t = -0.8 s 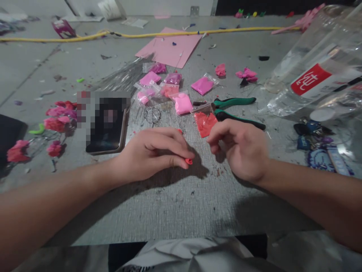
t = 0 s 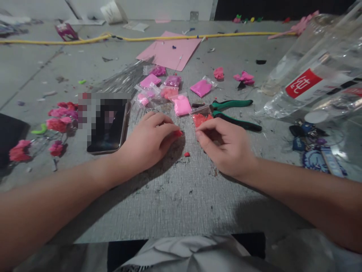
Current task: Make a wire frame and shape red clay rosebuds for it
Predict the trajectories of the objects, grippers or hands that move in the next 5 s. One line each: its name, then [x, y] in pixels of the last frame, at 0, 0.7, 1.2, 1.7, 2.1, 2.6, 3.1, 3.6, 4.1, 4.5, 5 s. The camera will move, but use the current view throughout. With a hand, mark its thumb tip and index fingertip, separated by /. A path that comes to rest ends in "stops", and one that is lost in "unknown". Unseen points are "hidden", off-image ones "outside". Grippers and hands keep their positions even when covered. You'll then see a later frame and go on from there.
red clay rosebud: [187, 154] [187, 154] [187, 154] [187, 154] [187, 154] [187, 154] [187, 155] [187, 155] [187, 155] [186, 156] [185, 146]
red clay lump: [178, 134] [185, 138] [181, 134] [180, 132] stops
small red clay petal: hidden hidden hidden hidden hidden hidden [184, 156] [190, 149] [199, 130] [195, 135] [199, 147]
left hand: [178, 136]/[180, 130] [188, 144]/[193, 134] [182, 137]/[186, 132] [184, 137]/[187, 132] [191, 147]/[190, 153] [190, 151]/[186, 153] [182, 159]/[183, 162] [191, 151]/[184, 156] [184, 162]/[186, 153] [185, 158]/[191, 157] [188, 154]/[187, 147]
right hand: [198, 135]/[196, 137] [189, 142]/[191, 144] [195, 127]/[197, 132] [196, 134]/[191, 139] [187, 153]/[182, 149] [193, 150]/[180, 148] [187, 160]/[183, 160] [188, 153]/[191, 146] [198, 139]/[196, 130] [196, 141]/[192, 138] [200, 151]/[198, 154]

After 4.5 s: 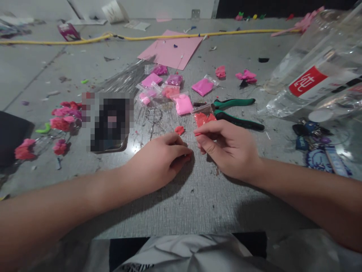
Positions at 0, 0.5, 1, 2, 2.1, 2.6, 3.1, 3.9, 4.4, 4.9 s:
red clay rosebud: [188, 156] [187, 146] [188, 141] [191, 150] [191, 150] [192, 154] [191, 154] [192, 156] stops
small red clay petal: [197, 134] [201, 146] [192, 154] [193, 156] [194, 155] [194, 159] hidden hidden hidden hidden
left hand: [187, 157]/[192, 156] [190, 153]/[189, 146] [191, 146]/[187, 138] [189, 154]/[188, 147] [190, 155]/[190, 148] [194, 162]/[191, 156] [193, 163]/[188, 158] [194, 164]/[188, 159] [194, 163]/[191, 158] [194, 166]/[192, 159]
right hand: [198, 140]/[194, 137] [203, 150]/[200, 153] [193, 159]/[190, 159] [196, 160]/[196, 159] [196, 159]/[196, 158] [198, 161]/[197, 162] [197, 162]/[199, 164] [198, 161]/[200, 163] [196, 162]/[199, 166] [197, 164]/[198, 167]

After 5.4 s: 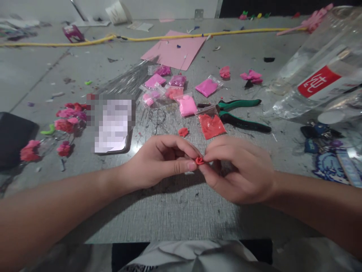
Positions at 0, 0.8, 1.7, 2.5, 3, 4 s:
red clay rosebud: [200, 160] [199, 163] [196, 161] [193, 156] [192, 161] [192, 161]
red clay lump: [183, 132] [183, 132] [183, 132] [183, 132] [183, 132] [194, 143]
left hand: [200, 168]/[199, 163] [197, 165]/[206, 164] [199, 166]/[204, 163] [195, 163]/[198, 161] [186, 154]/[196, 152] [197, 148]/[197, 142]
right hand: [204, 165]/[207, 167] [197, 171]/[205, 172] [196, 167]/[203, 164] [205, 153]/[206, 153] [208, 137]/[209, 142] [198, 146]/[197, 149]

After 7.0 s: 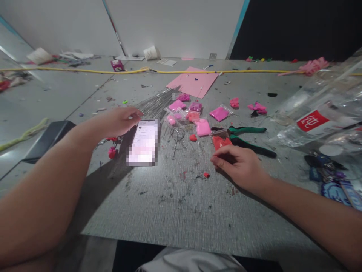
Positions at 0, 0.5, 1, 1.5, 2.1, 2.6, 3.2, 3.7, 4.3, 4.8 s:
right hand: [211, 159]/[213, 160] [213, 157]/[216, 165] [210, 160]/[213, 162] [210, 161]/[216, 165] [212, 157]/[212, 162] [211, 158]/[212, 162] [211, 158]/[212, 162] [212, 159]/[212, 163] [214, 155]/[214, 155] [220, 149]/[217, 154]

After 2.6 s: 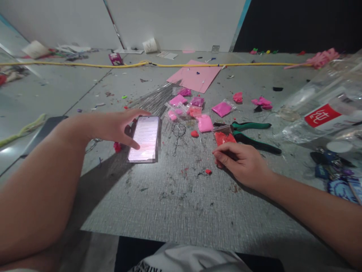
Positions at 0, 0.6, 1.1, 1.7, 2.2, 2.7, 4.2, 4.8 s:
red clay lump: [195, 134] [195, 134] [195, 134] [196, 135] [199, 132] [199, 132] [198, 132] [218, 143]
left hand: [139, 144]/[147, 116] [143, 152]/[152, 111] [142, 130]/[143, 106] [200, 141]/[197, 142] [219, 146]/[217, 148] [218, 151]/[216, 156] [197, 141]/[193, 129] [215, 148]/[215, 146]
right hand: [214, 154]/[214, 159] [213, 155]/[214, 159] [214, 155]/[214, 160] [217, 151]/[217, 151] [223, 145]/[220, 150] [223, 148]/[222, 146] [223, 147]/[219, 145] [220, 147]/[216, 145]

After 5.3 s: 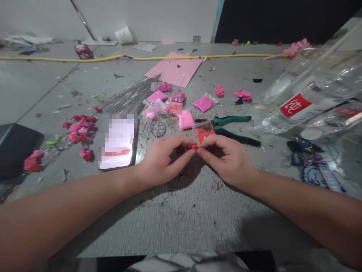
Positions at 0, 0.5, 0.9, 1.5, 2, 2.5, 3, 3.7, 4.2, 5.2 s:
small red clay petal: hidden hidden hidden hidden hidden [198, 148] [196, 150] [192, 158] [192, 159] [211, 148]
left hand: [193, 152]/[195, 148] [191, 149]/[191, 149] [190, 151]/[190, 150] [190, 149]/[191, 138] [192, 148]/[191, 154] [195, 150]/[195, 155] [196, 152]/[196, 156] [195, 160]/[193, 167] [195, 161]/[194, 165] [189, 158]/[192, 157]
right hand: [197, 150]/[199, 152] [204, 141]/[201, 145] [196, 151]/[201, 154] [197, 150]/[196, 152] [195, 155]/[200, 154] [201, 147]/[196, 148] [202, 156]/[194, 154] [197, 163]/[188, 159] [198, 164]/[188, 162] [209, 147]/[202, 154]

